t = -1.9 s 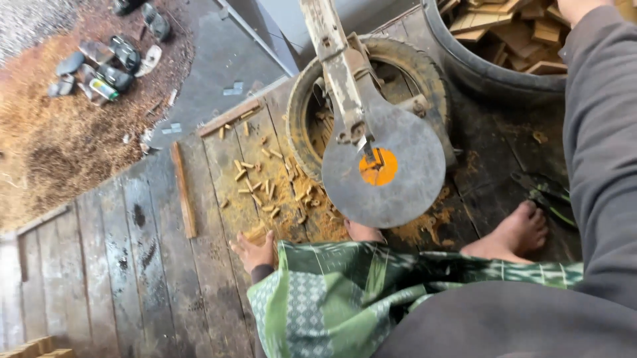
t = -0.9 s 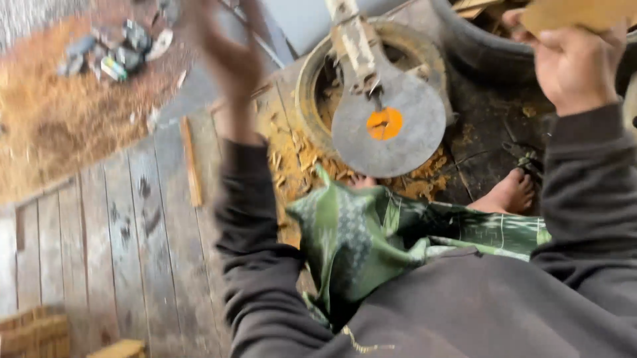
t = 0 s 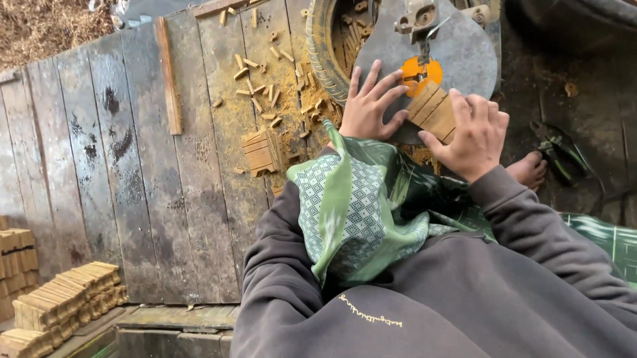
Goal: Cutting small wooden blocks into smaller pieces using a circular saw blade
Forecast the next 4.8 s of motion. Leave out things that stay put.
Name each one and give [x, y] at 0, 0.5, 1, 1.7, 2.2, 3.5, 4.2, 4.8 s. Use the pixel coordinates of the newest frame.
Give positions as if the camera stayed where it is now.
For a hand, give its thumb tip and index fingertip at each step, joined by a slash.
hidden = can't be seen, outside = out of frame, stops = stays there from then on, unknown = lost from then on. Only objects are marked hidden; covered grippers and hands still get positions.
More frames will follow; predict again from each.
grooved wooden block: [434, 110] [418, 107] [418, 103] [420, 99] [420, 98] [438, 84] [437, 80] [436, 77]
left hand: [408, 114]/[408, 88] [407, 115]/[410, 86] [409, 111]/[410, 83] [409, 108]/[409, 82] [410, 107]/[407, 82] [423, 110]/[415, 68] [425, 107]/[414, 65] [423, 103]/[413, 60]
right hand: [421, 134]/[454, 94] [406, 129]/[430, 99] [409, 123]/[430, 95] [410, 120]/[428, 94] [410, 118]/[428, 91] [428, 106]/[437, 73] [430, 103]/[436, 66] [429, 99]/[434, 62]

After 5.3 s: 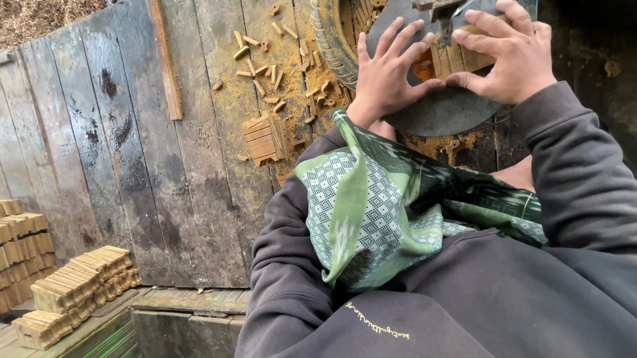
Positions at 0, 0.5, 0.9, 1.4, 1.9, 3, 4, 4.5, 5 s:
grooved wooden block: [459, 55] [459, 51] [459, 48] [458, 45] [456, 42] [432, 38] [475, 77] [452, 94] [443, 92]
left hand: [443, 85]/[432, 35] [442, 81]/[431, 33] [441, 79]/[430, 31] [441, 76]/[429, 28] [441, 72]/[429, 24] [429, 60]/[397, 61] [409, 60]/[404, 54] [427, 97]/[431, 70] [420, 98]/[427, 75]
right hand: [451, 82]/[459, 36] [450, 79]/[457, 35] [449, 77]/[457, 33] [450, 73]/[456, 29] [450, 69]/[456, 26] [453, 37]/[461, 24] [461, 103]/[484, 87] [434, 119]/[460, 82] [427, 117]/[449, 87]

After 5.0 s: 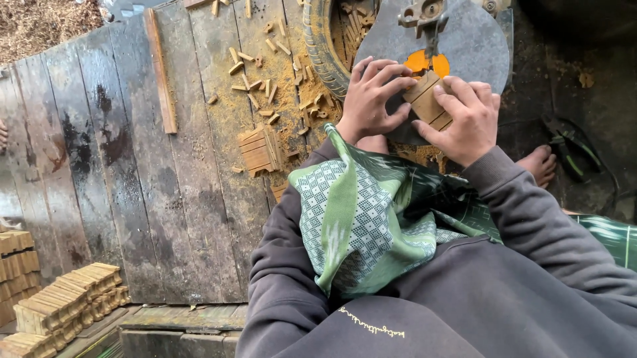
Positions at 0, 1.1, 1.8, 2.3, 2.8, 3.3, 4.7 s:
grooved wooden block: [430, 99] [428, 96] [427, 93] [427, 91] [429, 89] [443, 83] [443, 71]
left hand: [408, 105]/[414, 83] [408, 103]/[412, 84] [406, 99]/[410, 83] [406, 98]/[411, 81] [408, 97]/[412, 82] [415, 99]/[418, 75] [424, 94]/[422, 60]
right hand: [416, 124]/[436, 95] [413, 119]/[434, 92] [414, 115]/[433, 89] [414, 114]/[433, 88] [417, 113]/[434, 85] [439, 106]/[440, 78] [433, 92]/[439, 63]

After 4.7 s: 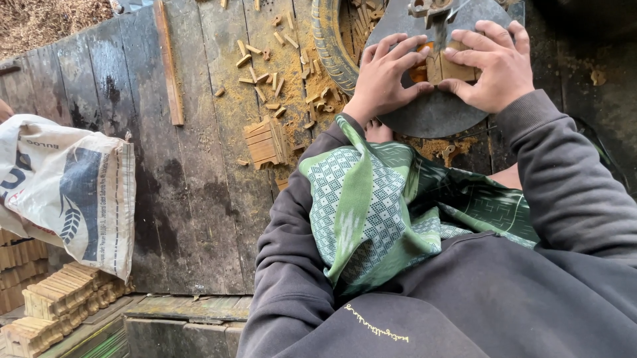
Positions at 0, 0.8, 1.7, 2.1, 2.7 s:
grooved wooden block: [451, 64] [451, 58] [449, 51] [445, 43] [435, 44]
left hand: [431, 87]/[430, 53] [431, 83]/[429, 49] [431, 80]/[424, 46] [423, 69]/[407, 61] [425, 67]/[417, 45]
right hand: [441, 85]/[448, 56] [442, 80]/[448, 52] [442, 73]/[449, 49] [444, 64]/[447, 43] [446, 56]/[447, 40]

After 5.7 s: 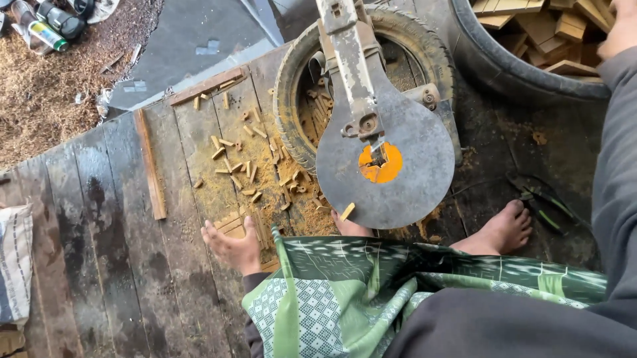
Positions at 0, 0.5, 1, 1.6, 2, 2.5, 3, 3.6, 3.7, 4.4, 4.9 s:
grooved wooden block: hidden hidden [468, 162] [402, 196] [400, 201] [383, 192] [382, 188] [381, 186] [381, 186] [384, 184] [391, 179]
left hand: [251, 218]/[205, 221] [287, 202]/[273, 190] [310, 185]/[304, 178] [373, 204]/[370, 181] [377, 202]/[375, 190] [361, 195]/[367, 175] [360, 195]/[368, 172] [361, 192]/[367, 169] [361, 191]/[367, 169] [365, 192]/[367, 170] [370, 191]/[370, 171]

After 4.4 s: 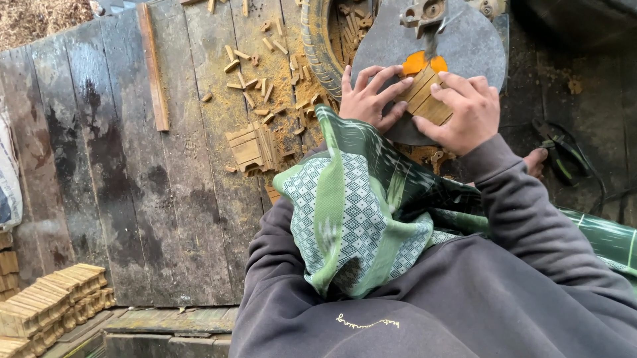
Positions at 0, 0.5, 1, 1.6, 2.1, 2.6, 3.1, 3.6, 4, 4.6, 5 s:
grooved wooden block: [427, 96] [435, 92] [441, 87] [445, 80] [443, 77] [443, 74] [443, 72] [442, 68] [442, 65] [442, 61] [442, 58]
left hand: [404, 105]/[410, 81] [408, 105]/[414, 82] [417, 109]/[419, 66] [427, 109]/[418, 65] [427, 106]/[417, 64] [426, 103]/[416, 62] [425, 100]/[416, 56] [424, 95]/[415, 54] [425, 94]/[415, 53] [423, 90]/[414, 48] [424, 87]/[413, 45]
right hand: [413, 118]/[433, 91] [430, 118]/[438, 88] [437, 113]/[439, 81] [432, 106]/[439, 71] [431, 103]/[440, 69] [430, 101]/[439, 66] [429, 98]/[438, 64] [430, 94]/[438, 60] [430, 91]/[438, 57] [431, 87]/[437, 53] [432, 84]/[438, 52]

